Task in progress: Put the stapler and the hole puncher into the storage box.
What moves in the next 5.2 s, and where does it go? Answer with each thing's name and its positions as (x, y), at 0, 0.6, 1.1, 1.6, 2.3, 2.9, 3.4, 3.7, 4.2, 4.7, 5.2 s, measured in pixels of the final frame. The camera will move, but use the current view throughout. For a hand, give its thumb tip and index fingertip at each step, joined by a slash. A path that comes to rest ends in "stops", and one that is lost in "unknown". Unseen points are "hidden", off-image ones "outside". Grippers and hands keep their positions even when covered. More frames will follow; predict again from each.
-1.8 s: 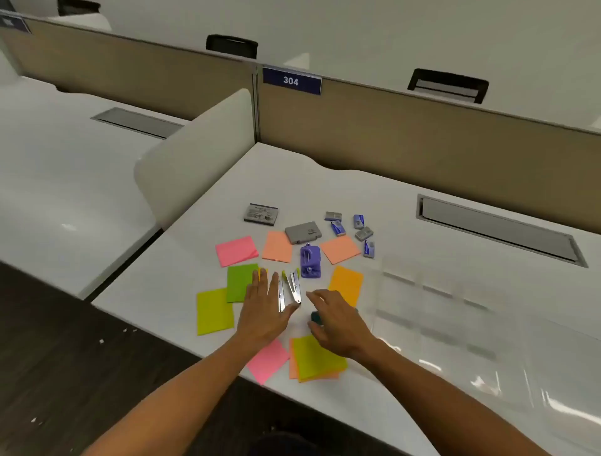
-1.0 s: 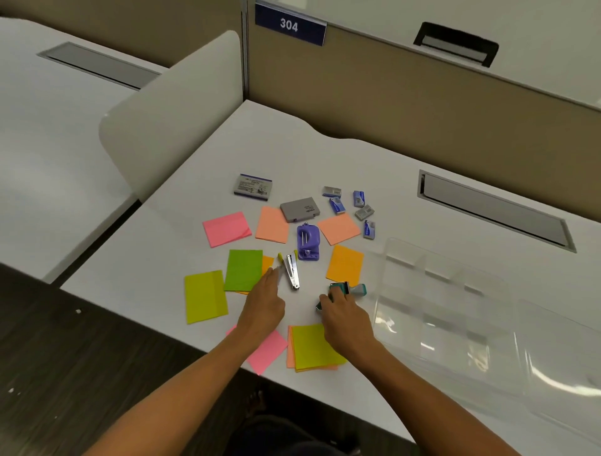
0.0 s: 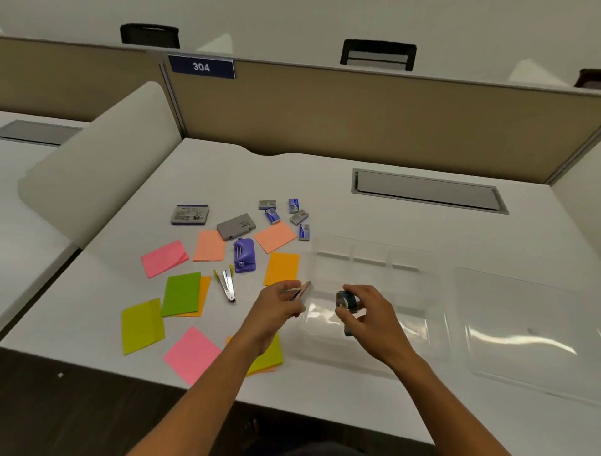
silver and red stapler: (300, 291) (331, 302) (332, 301) (334, 300) (331, 317) stops
silver and yellow stapler: (226, 284) (226, 284) (226, 284) (226, 284) (226, 284) (226, 284) (227, 275) (232, 281) (245, 275) (318, 284) hidden
teal stamp: (347, 303) (364, 315) (362, 314) stops
teal and white stamp: (282, 293) (282, 293) (282, 293) (282, 293) (282, 293) (274, 299) (267, 304) (264, 309) (280, 302) (367, 304) (366, 314)
left hand: (304, 311)/(303, 285) (338, 317)/(333, 290) (336, 327)/(335, 296) (333, 330)/(332, 293) (315, 302)/(313, 272) (251, 288)/(234, 268) (244, 294)/(233, 273) (228, 297)/(234, 285) (248, 285)/(235, 256) (318, 296)/(321, 267) (320, 327)/(346, 316)
right hand: (339, 307)/(344, 286) (352, 322)/(362, 302) (350, 320)/(360, 304) (351, 319)/(362, 305) (341, 306)/(343, 273) (266, 305)/(263, 274) (281, 304)/(276, 294) (272, 309)/(271, 300) (275, 313)/(280, 282) (356, 308)/(370, 292) (361, 313)/(376, 310)

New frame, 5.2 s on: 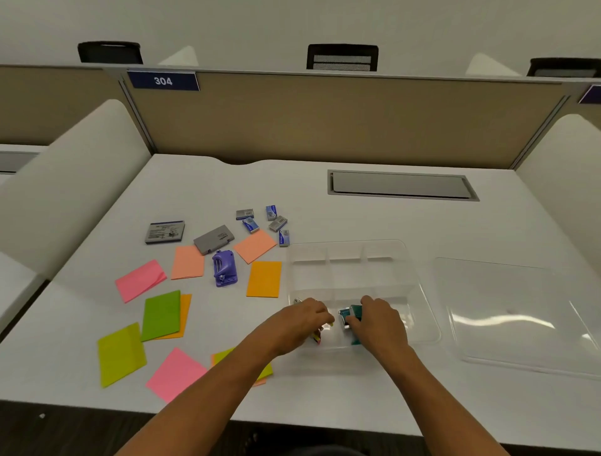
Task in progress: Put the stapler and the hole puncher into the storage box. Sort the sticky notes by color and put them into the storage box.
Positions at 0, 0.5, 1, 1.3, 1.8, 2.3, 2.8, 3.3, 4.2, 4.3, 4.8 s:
teal and white stamp: (351, 314) (354, 312) (358, 309) (358, 308) (360, 313) (362, 317) (365, 322) stops
pink sticky note pad: (176, 376) (176, 376) (176, 376) (176, 376) (176, 376) (176, 376) (176, 376) (176, 376) (188, 383) (190, 384) (195, 383)
yellow and orange sticky note stack: (240, 365) (240, 365) (240, 365) (240, 365) (240, 365) (240, 365) (240, 365) (240, 365) (236, 379) (237, 379) (250, 381)
left hand: (307, 333)/(331, 319) (316, 332)/(314, 327) (315, 332)/(318, 319) (319, 333)/(321, 303) (317, 332)/(319, 318) (321, 327)/(324, 316) (280, 318)/(279, 295) (209, 366)/(193, 340) (211, 378)/(169, 348) (210, 379)/(169, 351) (188, 373)/(171, 343)
right hand: (346, 314)/(361, 309) (354, 323)/(359, 305) (344, 323)/(349, 309) (345, 324)/(353, 304) (341, 326)/(349, 301) (343, 331)/(346, 293) (312, 318)/(317, 279) (234, 364)/(226, 319) (232, 390)/(230, 347) (231, 390)/(232, 348) (238, 372)/(240, 341)

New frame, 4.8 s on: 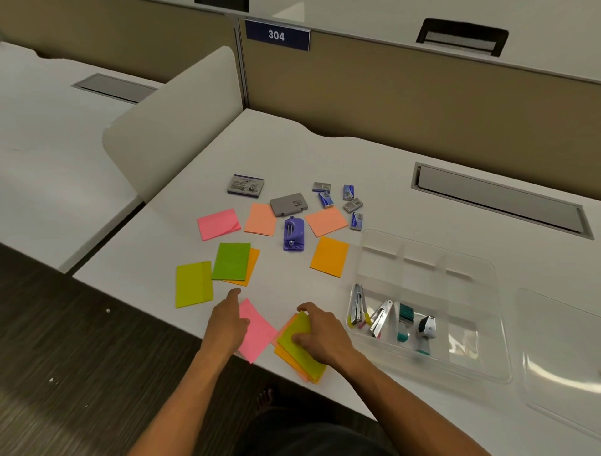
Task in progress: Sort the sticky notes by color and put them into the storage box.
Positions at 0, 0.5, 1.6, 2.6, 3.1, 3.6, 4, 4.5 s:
pink sticky note pad: (252, 331) (265, 306) (452, 322) (464, 345) (449, 342) (449, 342) hidden hidden
yellow and orange sticky note stack: (300, 347) (308, 338) (533, 361) (565, 385) (520, 353) (478, 339) (458, 336) (460, 338)
left hand: (247, 320)/(237, 289) (250, 302)/(253, 281) (443, 298)/(442, 280) (473, 322)/(479, 316) (461, 312)/(470, 305) (436, 315)/(436, 304) (417, 317)/(418, 309) (405, 315)/(403, 304)
right hand: (292, 335)/(298, 307) (309, 319)/(313, 297) (552, 345)/(559, 335) (586, 370)/(596, 363) (541, 341)/(545, 328) (496, 335)/(504, 303) (471, 342)/(480, 304) (455, 328)/(462, 294)

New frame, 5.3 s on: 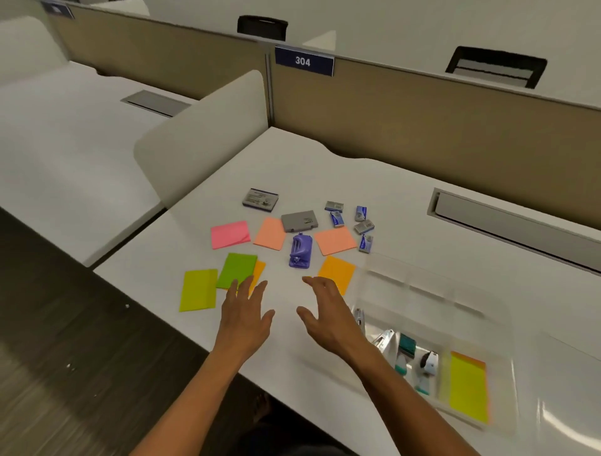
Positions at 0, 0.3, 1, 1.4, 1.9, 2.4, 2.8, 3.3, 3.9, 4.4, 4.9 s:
yellow sticky note pad: (199, 290) (199, 290) (203, 288) (203, 292) (208, 315) (230, 309) (280, 291) (403, 311) (485, 363) (489, 397) (483, 400)
green and orange sticky note stack: (239, 271) (239, 271) (238, 273) (244, 287) (254, 291) (290, 279) (361, 281) (484, 323) (557, 389) (555, 402) (524, 383)
left hand: (271, 307)/(261, 279) (238, 299)/(215, 269) (220, 289)/(201, 267) (221, 294)/(204, 267) (212, 294)/(207, 277) (223, 286)/(232, 284) (271, 264)/(276, 264) (402, 277)/(401, 279) (484, 330)/(483, 332) (487, 353)/(492, 348) (465, 335)/(478, 333)
right hand: (298, 305)/(304, 275) (257, 297)/(264, 267) (230, 292)/(250, 253) (233, 305)/(261, 269) (256, 291)/(265, 270) (294, 279)/(307, 258) (367, 280)/(377, 262) (501, 324)/(511, 306) (587, 401)/(589, 378) (587, 417)/(585, 391) (556, 394)/(548, 370)

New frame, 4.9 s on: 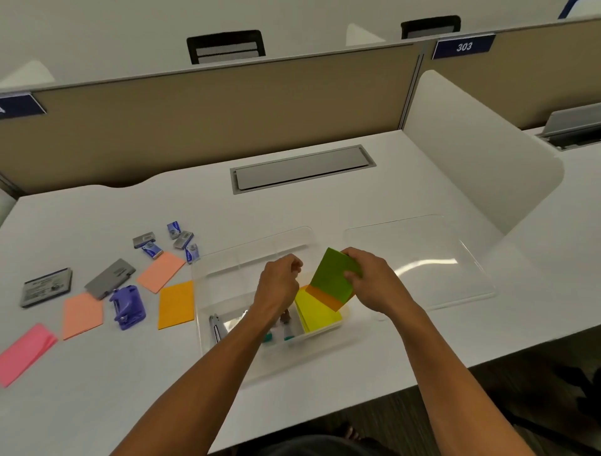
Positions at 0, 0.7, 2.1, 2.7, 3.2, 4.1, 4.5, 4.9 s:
green and orange sticky note stack: (334, 277) (316, 305) (310, 305) stops
bright pink sticky note pad: (25, 354) (25, 354) (25, 354) (29, 349) (45, 359) (89, 389) (95, 401) (108, 399)
orange sticky note pad: (177, 305) (177, 305) (177, 305) (185, 311) (202, 320) (195, 385) (195, 396) (176, 389)
salmon sticky note pad: (161, 272) (161, 272) (161, 272) (160, 270) (169, 276) (166, 335) (169, 334) (164, 327)
left hand: (292, 273)/(300, 264) (241, 288)/(241, 284) (81, 369)/(59, 360) (32, 364)/outside (37, 374)/(26, 368) (103, 402)/(57, 402) (109, 415)/(68, 414) (95, 416)/(78, 409)
right hand: (348, 271)/(338, 259) (330, 286)/(313, 278) (154, 328)/(149, 294) (161, 307)/(149, 274) (178, 319)/(159, 287) (184, 389)/(156, 351) (192, 410)/(151, 360) (182, 378)/(166, 367)

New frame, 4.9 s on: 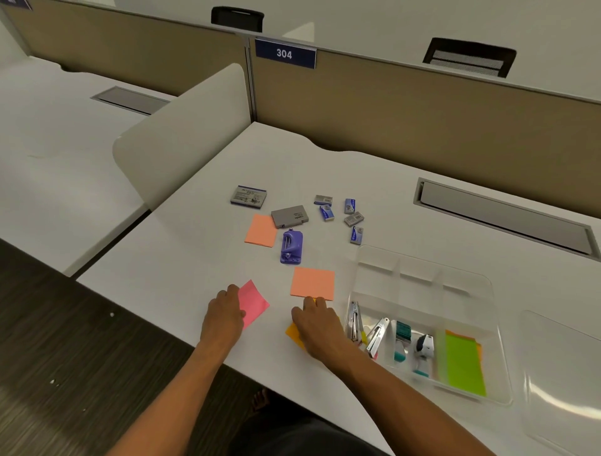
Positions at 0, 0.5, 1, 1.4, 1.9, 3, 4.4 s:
bright pink sticky note pad: (250, 304) (256, 300) (262, 288) (283, 275) (358, 279) (468, 340) (464, 357)
orange sticky note pad: (300, 337) (303, 342) (301, 348) (322, 302) (426, 307) (473, 365) (495, 354)
left hand: (243, 310)/(237, 297) (250, 308)/(245, 292) (249, 291)/(248, 283) (273, 271)/(266, 267) (345, 268)/(339, 262) (455, 329)/(448, 314) (443, 334)/(442, 326)
right hand: (311, 332)/(304, 314) (297, 357)/(307, 305) (312, 327)/(311, 318) (332, 298)/(334, 285) (448, 314)/(447, 307) (491, 371)/(483, 361) (450, 339)/(451, 327)

